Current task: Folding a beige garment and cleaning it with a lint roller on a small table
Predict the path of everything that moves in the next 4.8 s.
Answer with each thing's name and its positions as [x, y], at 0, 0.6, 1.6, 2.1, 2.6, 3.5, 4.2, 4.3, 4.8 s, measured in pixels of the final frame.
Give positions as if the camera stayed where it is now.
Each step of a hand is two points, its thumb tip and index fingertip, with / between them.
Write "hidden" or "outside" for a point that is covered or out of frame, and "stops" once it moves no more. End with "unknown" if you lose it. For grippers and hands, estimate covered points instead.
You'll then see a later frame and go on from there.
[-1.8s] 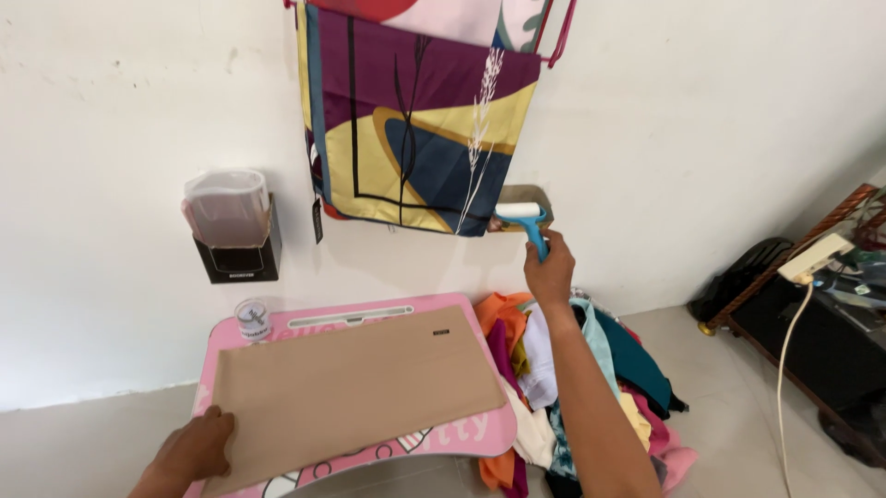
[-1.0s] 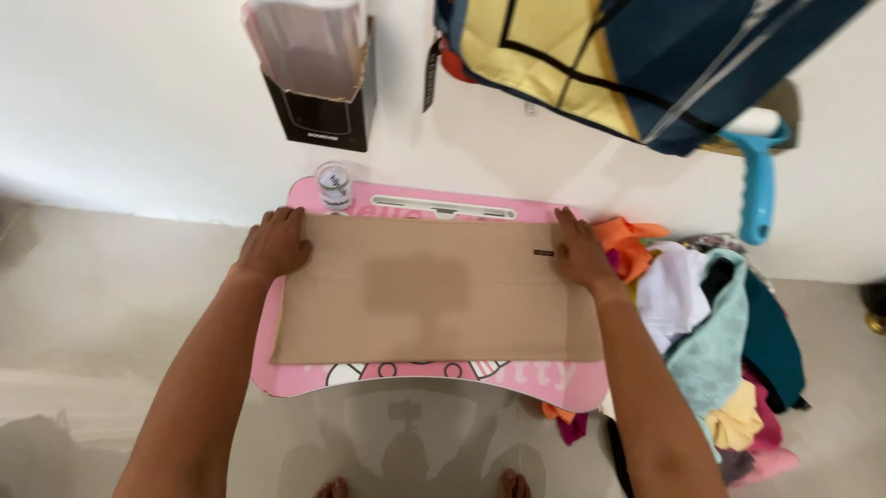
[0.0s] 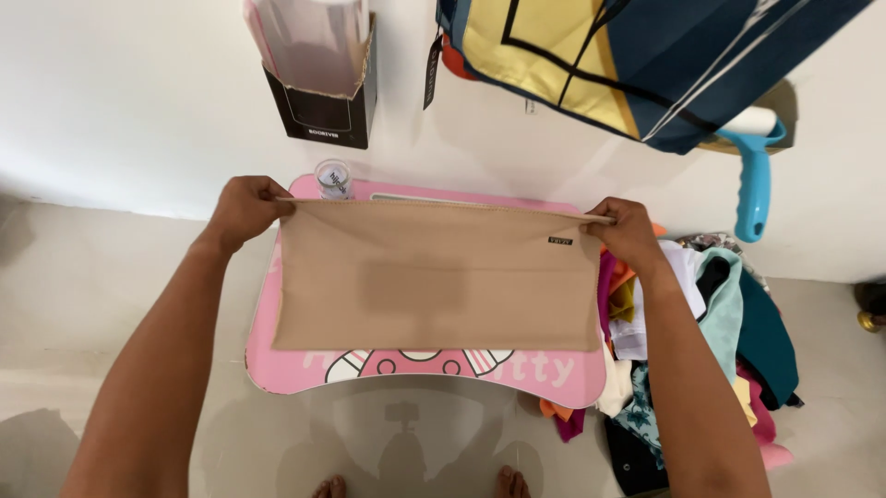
beige garment: [440, 277] [442, 301] [440, 306] [383, 316] [357, 312] [357, 317] [411, 301] [449, 290] [490, 308]
left hand: [293, 209]/[291, 202] [268, 345]/[270, 333] [465, 417]/[473, 365] [467, 407]/[463, 368] [455, 416]/[440, 380] [442, 391]/[436, 397] [478, 394]/[472, 389] [489, 392]/[476, 385] [454, 394]/[433, 370]
right hand: [591, 228]/[587, 221] [599, 356]/[606, 355] [607, 372]/[603, 366] [514, 287]/[500, 282] [281, 374]/[264, 373] [473, 282]/[466, 272] [489, 256]/[498, 255] [532, 274]/[539, 273] [581, 341]/[582, 338]

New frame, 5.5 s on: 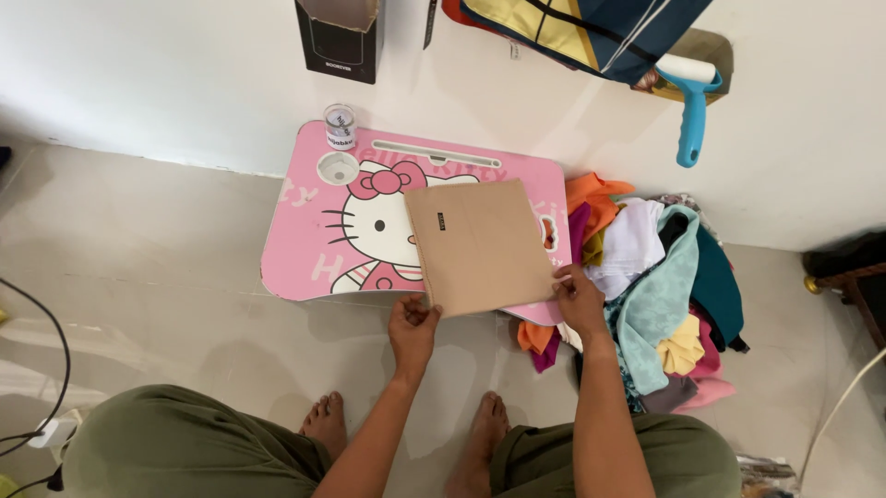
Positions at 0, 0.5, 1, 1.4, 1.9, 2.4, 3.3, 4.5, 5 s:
beige garment: [480, 245] [479, 256] [489, 271] [475, 254] [466, 161] [450, 214] [453, 222] stops
blue lint roller: [691, 100] [691, 100] [691, 100] [691, 100] [691, 100] [691, 100] [691, 100] [637, 207] [507, 231]
left hand: [438, 308]/[424, 299] [433, 324]/[433, 308] [413, 260]/[422, 243] [387, 152]/[399, 148] [379, 194]/[388, 183] [441, 274]/[442, 244] [447, 267]/[423, 229] [485, 321]/[483, 284] [475, 321]/[479, 286]
right hand: [559, 287]/[556, 280] [527, 329]/[541, 302] [571, 285]/[573, 286] [586, 186]/[597, 193] [538, 227]/[543, 218] [459, 263]/[461, 236] [514, 215]/[533, 198] [638, 253]/[657, 220] [517, 256]/[516, 234]

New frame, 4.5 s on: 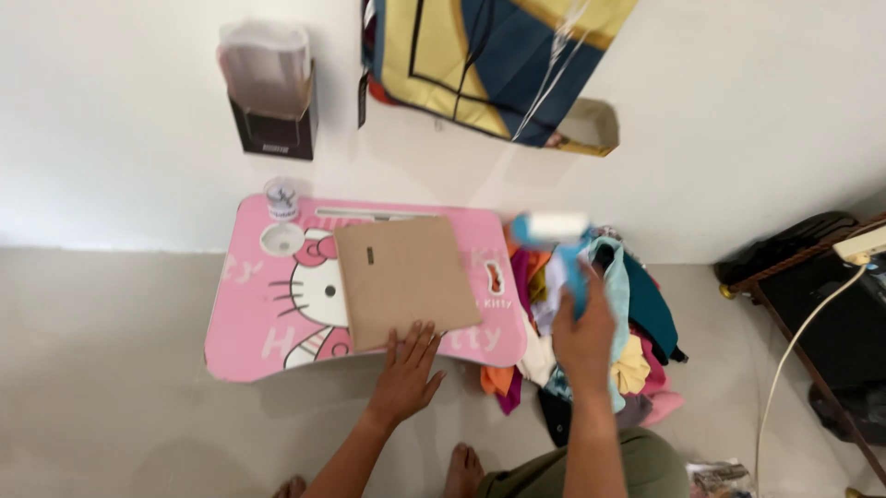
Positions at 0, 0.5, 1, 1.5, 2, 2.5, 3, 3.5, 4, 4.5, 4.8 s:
blue lint roller: [562, 249] [454, 281] [432, 219] [400, 273] [374, 298] [339, 258] [360, 285] [417, 308] [492, 314] [449, 252] [436, 212]
left hand: [445, 372]/[438, 335] [436, 374]/[434, 338] [432, 366]/[426, 333] [393, 363]/[379, 340] [379, 392]/[385, 352] [374, 391]/[390, 365] [356, 389]/[361, 376] [347, 391]/[370, 356] [388, 387]/[413, 348] [399, 390]/[425, 351] [398, 387]/[425, 346]
right hand: [570, 289]/[581, 259] [467, 303]/[463, 283] [449, 239]/[444, 222] [412, 295]/[410, 275] [392, 319]/[390, 293] [351, 276]/[350, 257] [383, 301]/[379, 274] [445, 310]/[433, 297] [511, 340]/[507, 315] [460, 270]/[465, 256] [447, 228]/[453, 216]

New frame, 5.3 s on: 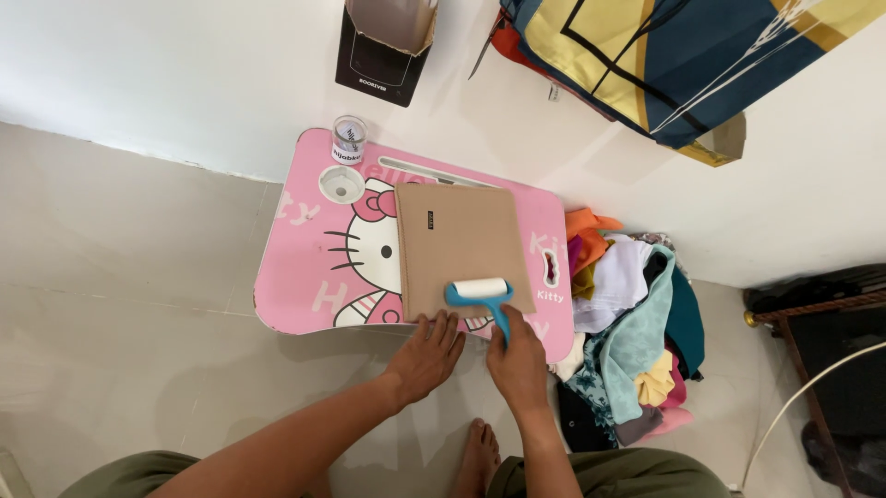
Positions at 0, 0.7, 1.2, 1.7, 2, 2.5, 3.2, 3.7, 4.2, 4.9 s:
blue lint roller: [486, 299] [462, 233] [418, 225] [449, 234] [485, 291] [537, 312] [444, 194] [536, 308] [524, 193] [802, 188]
left hand: [435, 368]/[463, 333] [422, 347]/[434, 320] [421, 358]/[433, 331] [381, 368]/[419, 329] [390, 353]/[415, 325] [411, 355]/[431, 327] [410, 356]/[441, 321] [442, 365]/[467, 332] [445, 361]/[470, 330] [462, 330]/[479, 341]
right hand: [497, 328]/[502, 304] [474, 257]/[476, 238] [432, 249]/[430, 231] [476, 245]/[473, 223] [520, 297]/[509, 279] [563, 339]/[561, 312] [464, 209]/[465, 195] [551, 334]/[556, 312] [528, 221]/[534, 205] [765, 232]/[790, 227]

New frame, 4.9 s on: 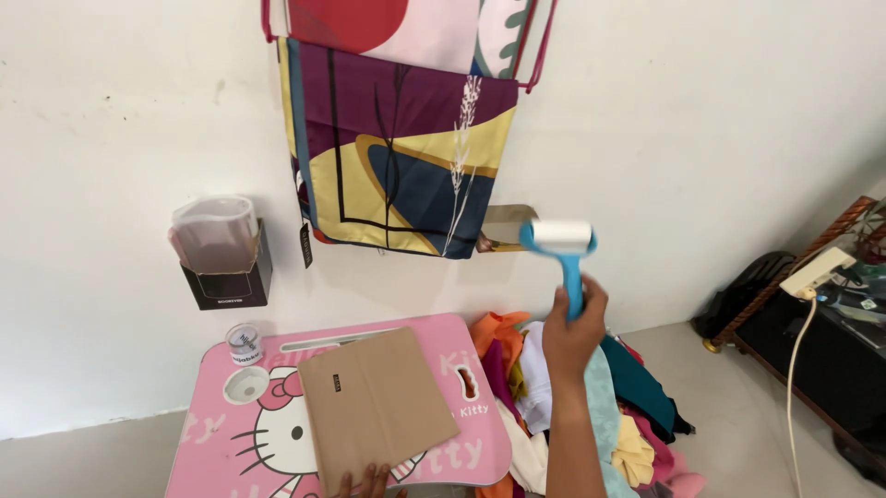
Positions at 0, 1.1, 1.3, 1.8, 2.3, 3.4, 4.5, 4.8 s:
beige garment: [377, 407] [377, 407] [377, 409] [374, 418] [382, 439] outside [375, 338] [375, 409]
blue lint roller: [565, 255] [525, 253] stops
left hand: [398, 482]/[407, 487] outside/[344, 474] outside/[347, 484] outside outside [342, 487]/[378, 491] [312, 376]/[312, 380] [318, 448]/[306, 445]
right hand: [560, 295]/[577, 284] outside/[349, 451] outside/[347, 466] [429, 491]/[433, 461] [424, 463]/[427, 475] outside/[483, 491] [440, 369]/[440, 365] [438, 421]/[444, 426]

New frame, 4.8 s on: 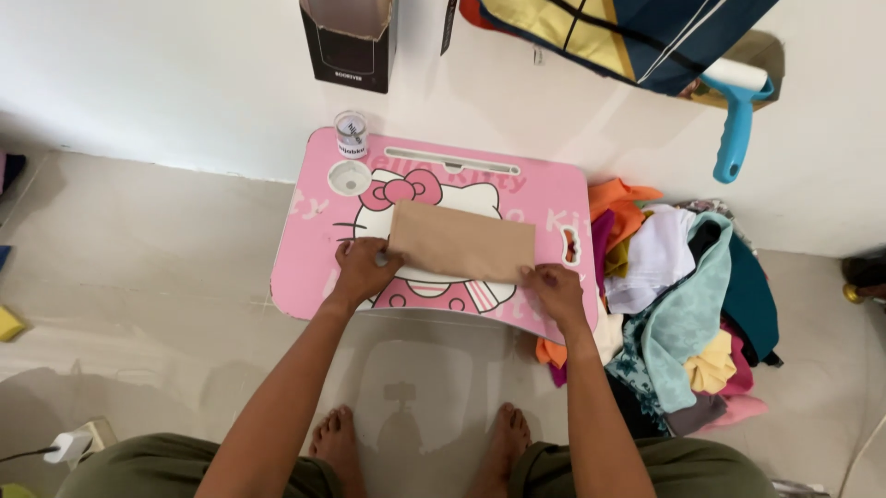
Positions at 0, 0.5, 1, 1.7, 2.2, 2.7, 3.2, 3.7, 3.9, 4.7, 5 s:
beige garment: [461, 242] [463, 249] [465, 254] [465, 258] [466, 263] [468, 237] stops
left hand: [403, 262]/[392, 254] [403, 259]/[388, 238] [400, 259]/[388, 241] [429, 253]/[430, 212] [414, 241]/[421, 231] [394, 246]/[403, 234] [414, 264]/[417, 241] [409, 259]/[413, 254] [406, 261]/[409, 255] [453, 285]/[450, 243] [501, 279]/[497, 236]
right hand: [525, 275]/[528, 281] [520, 283]/[532, 292] [521, 285]/[533, 297] [512, 263]/[523, 232] [520, 261]/[521, 247] [527, 280]/[534, 265] [529, 282]/[525, 269] [531, 273]/[527, 268] [532, 274]/[529, 269] [534, 268]/[527, 256] [532, 271]/[533, 247]

